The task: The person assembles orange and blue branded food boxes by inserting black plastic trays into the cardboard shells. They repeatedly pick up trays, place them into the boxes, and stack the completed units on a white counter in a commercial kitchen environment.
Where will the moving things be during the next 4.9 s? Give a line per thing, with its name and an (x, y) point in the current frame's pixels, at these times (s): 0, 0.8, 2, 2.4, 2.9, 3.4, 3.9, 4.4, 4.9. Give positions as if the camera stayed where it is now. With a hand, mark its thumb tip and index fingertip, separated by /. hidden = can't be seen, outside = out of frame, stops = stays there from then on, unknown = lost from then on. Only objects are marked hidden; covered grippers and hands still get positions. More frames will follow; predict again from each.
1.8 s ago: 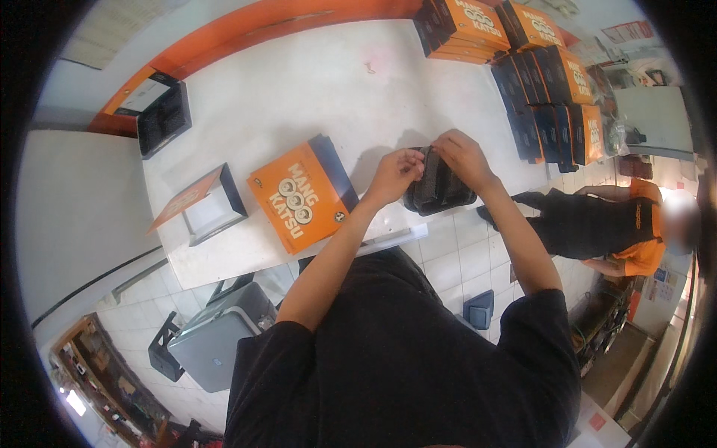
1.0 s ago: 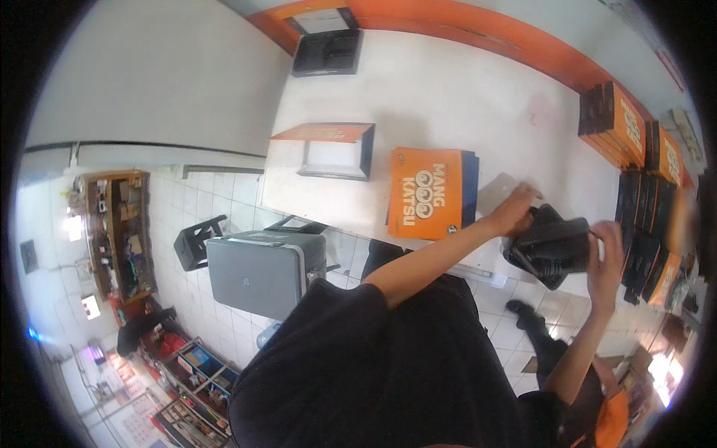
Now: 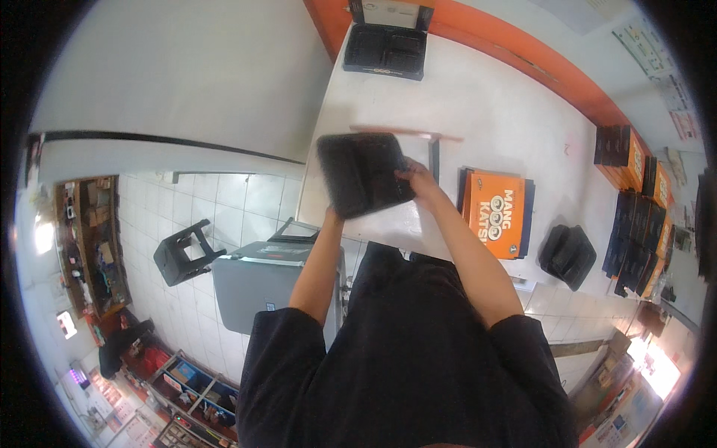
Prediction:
orange and blue cardboard food box: (412, 151) (391, 127) (396, 124) (372, 76) (376, 66) stops
black plastic compartment tray: (364, 174) (391, 161) (390, 151) (369, 107) (370, 99) stops
orange and blue cardboard food box: (497, 213) (497, 213) (497, 213) (497, 213) (497, 213) (497, 213) (489, 207) (536, 246) (519, 271)
black plastic compartment tray: (567, 254) (567, 254) (567, 254) (567, 254) (567, 254) (568, 250) (554, 240) stops
left hand: (355, 179)/(349, 166) (353, 186)/(350, 160) (349, 182)/(345, 165) (328, 138)/(324, 123) (322, 140)/(316, 125) (409, 185)/(414, 170) (476, 187)/(472, 175) (543, 277)/(552, 256) (514, 213)/(549, 199)
right hand: (395, 173)/(390, 158) (422, 175)/(431, 141) (418, 184)/(428, 154) (406, 131)/(410, 109) (517, 169)/(523, 164) (552, 249)/(565, 250) (510, 219)/(522, 208) (579, 259)/(572, 227) (543, 293)/(542, 251)

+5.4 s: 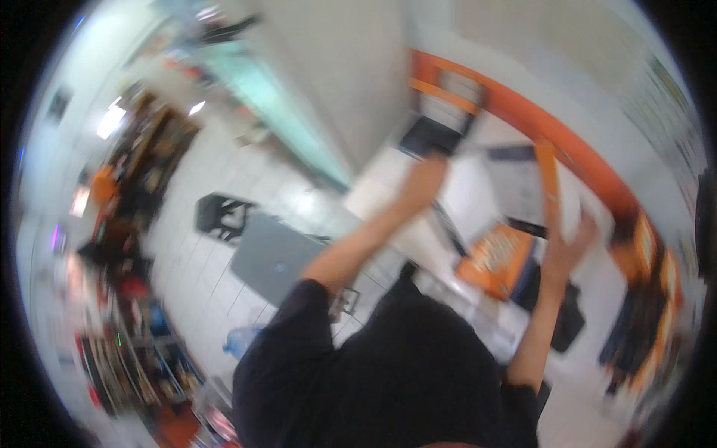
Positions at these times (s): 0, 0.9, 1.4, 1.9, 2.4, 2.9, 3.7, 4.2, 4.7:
orange and blue cardboard food box: (493, 196) (424, 223) (434, 186) (457, 194) (430, 195) (424, 171) (425, 168) (432, 159) (432, 159)
black plastic compartment tray: (536, 291) (536, 291) (555, 310) (424, 192) (421, 207) (416, 186) (417, 182) (422, 180) (422, 180)
orange and blue cardboard food box: (495, 260) (495, 260) (495, 260) (495, 260) (495, 260) (495, 260) (502, 261) (518, 250) (534, 275)
left hand: (438, 173)/(437, 171) (368, 229)/(383, 207) (386, 204)/(397, 180) (404, 218)/(412, 197) (386, 217)/(394, 196) (378, 210)/(384, 194) (380, 193)/(379, 181) (472, 237)/(480, 209) (513, 227)/(536, 213)
right hand: (556, 220)/(574, 211) (459, 257)/(464, 243) (557, 317)/(559, 317) (431, 207)/(434, 207) (428, 210)/(433, 211) (418, 197)/(423, 192) (482, 259)/(507, 252) (550, 284)/(554, 281) (569, 316)/(570, 311)

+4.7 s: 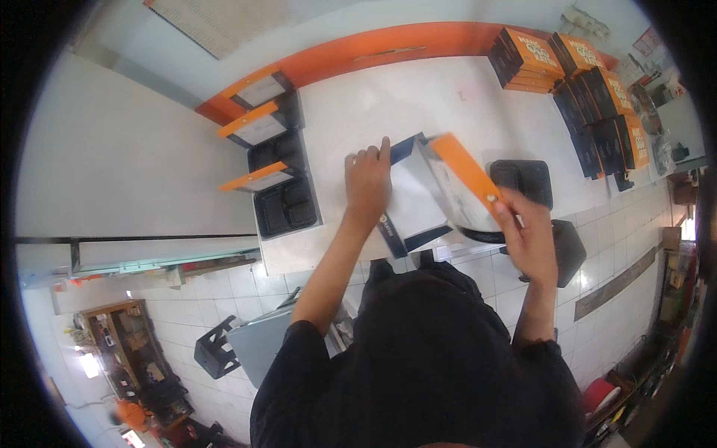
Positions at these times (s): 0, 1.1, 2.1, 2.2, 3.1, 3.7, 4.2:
orange and blue cardboard food box: (431, 196) (417, 228) (379, 217) (379, 218) (370, 225) (368, 227) (372, 189)
black plastic compartment tray: (522, 183) (522, 183) (517, 186) (517, 185) (520, 183) (511, 183) (394, 234)
left hand: (379, 168)/(386, 136) (386, 283)/(368, 248) (374, 291)/(349, 258) (373, 291)/(349, 257) (374, 296)/(346, 264) (370, 292)/(341, 264) (382, 263)/(360, 239)
right hand: (501, 201)/(500, 192) (474, 229)/(461, 213) (488, 182)/(492, 180) (488, 182)/(491, 180) (492, 175)/(496, 174) (511, 167)/(516, 168) (410, 264)/(408, 253)

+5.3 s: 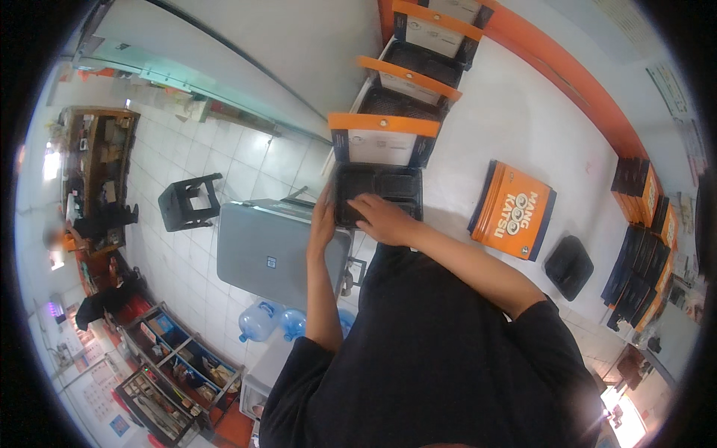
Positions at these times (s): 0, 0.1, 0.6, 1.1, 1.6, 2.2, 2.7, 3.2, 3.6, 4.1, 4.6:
orange and blue cardboard food box: (381, 159) (378, 155) (381, 151) (382, 151) (383, 144) (381, 144) (378, 142) (383, 142) (389, 133) (390, 141) (388, 142)
black plastic compartment tray: (379, 194) (374, 189) (376, 187) (377, 187) (375, 183) (373, 180) (373, 176) (378, 172) (383, 163) (379, 166) (376, 172)
left hand: (332, 202)/(330, 181) (328, 195)/(330, 177) (330, 201)/(332, 175) (337, 214)/(331, 186) (334, 207)/(338, 190) (326, 201)/(324, 192) (325, 199)/(325, 196) (329, 189)/(329, 183) (331, 183)/(331, 175) (346, 198)/(326, 189) (353, 200)/(336, 193)
right hand: (362, 225)/(355, 203) (379, 224)/(372, 205) (414, 207)/(422, 194) (415, 197)/(423, 191) (403, 211)/(421, 190) (414, 214)/(417, 199) (414, 211)/(416, 200) (403, 217)/(418, 192) (405, 214)/(424, 188) (457, 165)/(455, 163) (477, 59)/(480, 61)

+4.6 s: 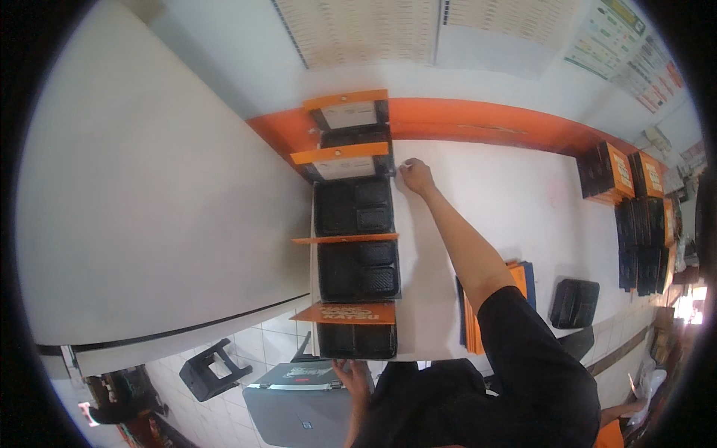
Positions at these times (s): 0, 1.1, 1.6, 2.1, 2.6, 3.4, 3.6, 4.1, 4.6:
stack of flat orange and blue boxes: (493, 305) (493, 305) (493, 305) (494, 305) (521, 313) (536, 319) stops
left hand: (350, 360)/(334, 356) (348, 361)/(328, 362) (361, 374)/(357, 370) (475, 309)/(457, 287) (508, 311)/(496, 300) (531, 316)/(534, 303) (549, 323)/(553, 310) (555, 296)/(552, 289) (561, 296)/(558, 295)
right hand: (402, 167)/(405, 164) (407, 166)/(405, 163) (445, 213)/(445, 199) (518, 325)/(530, 309) (551, 310)/(553, 304) (554, 312)/(554, 310) (552, 314)/(551, 315) stops

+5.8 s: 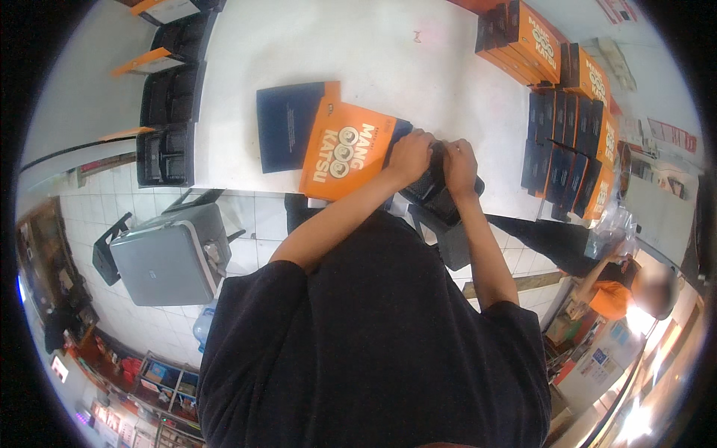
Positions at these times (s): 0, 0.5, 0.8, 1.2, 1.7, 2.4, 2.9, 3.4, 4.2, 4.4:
stack of black plastic trays: (439, 185) (436, 182) (436, 183) (438, 183) (449, 152) stops
black plastic compartment tray: (438, 181) (436, 179) (437, 181) (440, 181) (462, 188) (455, 203) (474, 206) (456, 186) (418, 237) (418, 237)
orange and blue cardboard food box: (291, 124) (291, 124) (291, 124) (291, 124) (291, 124) (291, 124) (292, 107) (316, 135) (314, 99) (318, 93)
left hand: (429, 149)/(430, 143) (430, 150)/(429, 146) (433, 151)/(431, 144) (441, 162)/(439, 153) (465, 182)/(465, 174) (467, 191)/(468, 177) (312, 134)/(294, 120) (299, 131)/(295, 125) (270, 54)/(285, 35) (248, 85)/(259, 58)
right hand: (447, 151)/(443, 142) (449, 155)/(446, 144) (450, 157)/(447, 144) (455, 161)/(456, 154) (478, 175)/(484, 167) (475, 190)/(477, 181) (492, 183)/(498, 173) (415, 152)/(422, 142) (439, 93)/(458, 57) (339, 146)/(356, 131)

